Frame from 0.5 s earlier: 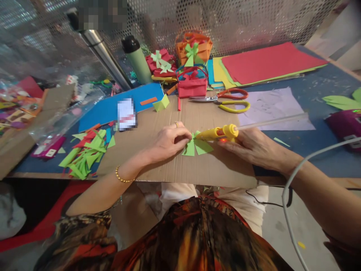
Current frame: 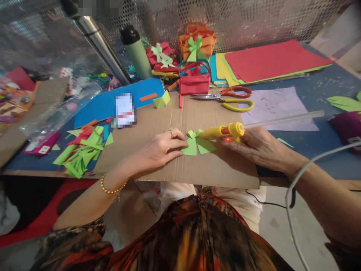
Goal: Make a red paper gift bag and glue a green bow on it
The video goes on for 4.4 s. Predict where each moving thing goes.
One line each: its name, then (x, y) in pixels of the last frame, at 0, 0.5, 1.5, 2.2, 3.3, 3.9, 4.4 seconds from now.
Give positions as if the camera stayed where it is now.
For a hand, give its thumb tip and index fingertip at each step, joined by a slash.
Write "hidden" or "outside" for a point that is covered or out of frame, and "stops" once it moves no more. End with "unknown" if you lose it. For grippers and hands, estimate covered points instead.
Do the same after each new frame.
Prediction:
left hand: (182, 150)/(189, 149) (183, 146)/(190, 150) (184, 144)/(186, 151) (185, 146)/(188, 150) (184, 141)/(183, 144) (190, 139)/(191, 142) (190, 138)/(189, 140)

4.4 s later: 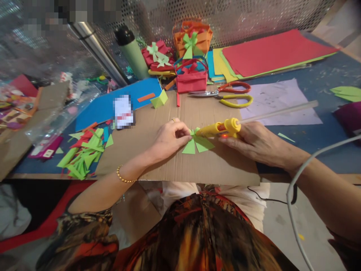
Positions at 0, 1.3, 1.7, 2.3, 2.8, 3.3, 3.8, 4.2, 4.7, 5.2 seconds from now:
left hand: (189, 137)/(188, 138) (188, 139)/(190, 138) (188, 139)/(191, 138) (183, 127)/(185, 130) (187, 142)/(185, 139) (186, 141)/(185, 139) (185, 140)/(186, 139) (173, 137)/(180, 138) (184, 151)/(184, 153) (183, 153)/(182, 153)
right hand: (215, 137)/(235, 142) (218, 136)/(233, 141) (222, 133)/(237, 141) (217, 137)/(237, 144) (217, 137)/(236, 144) (220, 134)/(239, 141) (217, 135)/(242, 143) (218, 137)/(240, 145) (218, 136)/(243, 144) (218, 135)/(243, 145)

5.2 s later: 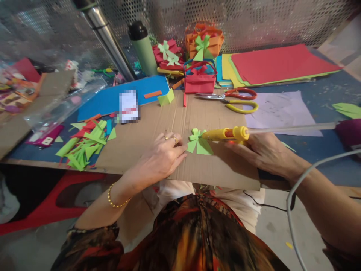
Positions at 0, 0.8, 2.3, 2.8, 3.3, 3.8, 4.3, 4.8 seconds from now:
yellow hot glue gun: (228, 134) (227, 132) (236, 127) (238, 121) stops
left hand: (186, 152)/(184, 152) (187, 154)/(185, 152) (183, 150)/(185, 150) (197, 162)/(199, 156) (191, 161)/(186, 154) (197, 149)/(193, 151) (195, 154)/(191, 153) (199, 147)/(193, 152)
right hand: (225, 138)/(247, 149) (224, 137)/(246, 149) (234, 137)/(251, 145) (234, 133)/(242, 139) (236, 134)/(246, 139) stops

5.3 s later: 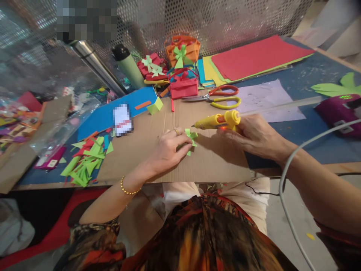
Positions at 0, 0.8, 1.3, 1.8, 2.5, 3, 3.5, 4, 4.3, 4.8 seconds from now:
left hand: (190, 144)/(191, 146) (186, 142)/(191, 145) (187, 136)/(186, 140) (187, 136)/(186, 140) (187, 137)/(186, 141) (188, 138)/(187, 140) (187, 137)/(186, 140) (179, 131)/(185, 133) (180, 137)/(190, 138) (180, 139)/(190, 141)
right hand: (217, 131)/(232, 135) (217, 131)/(230, 136) (219, 132)/(240, 138) unknown

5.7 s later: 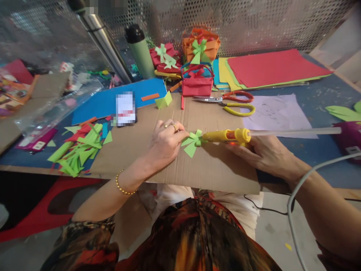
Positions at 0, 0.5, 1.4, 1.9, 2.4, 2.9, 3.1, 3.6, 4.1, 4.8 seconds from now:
yellow hot glue gun: (228, 135) (230, 137) (230, 136) (229, 138) (237, 133) (235, 132) (227, 133) (231, 134) stops
left hand: (180, 134)/(188, 139) (184, 137)/(190, 139) (193, 145)/(193, 142) (193, 146)/(193, 142) (187, 135)/(197, 136) (192, 139)/(190, 142) (188, 132)/(186, 138) (190, 144)/(190, 145) stops
right hand: (225, 143)/(244, 153) (225, 145)/(237, 151) (226, 146)/(236, 153) (225, 146)/(236, 152) (232, 144)/(246, 151) (228, 141)/(250, 148) (223, 142)/(240, 148) (228, 143)/(235, 149) (226, 144)/(231, 150) (226, 146)/(232, 150)

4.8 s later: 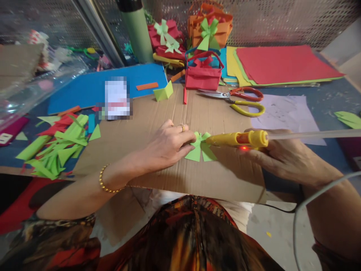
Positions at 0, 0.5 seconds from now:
yellow hot glue gun: (240, 139) (246, 135)

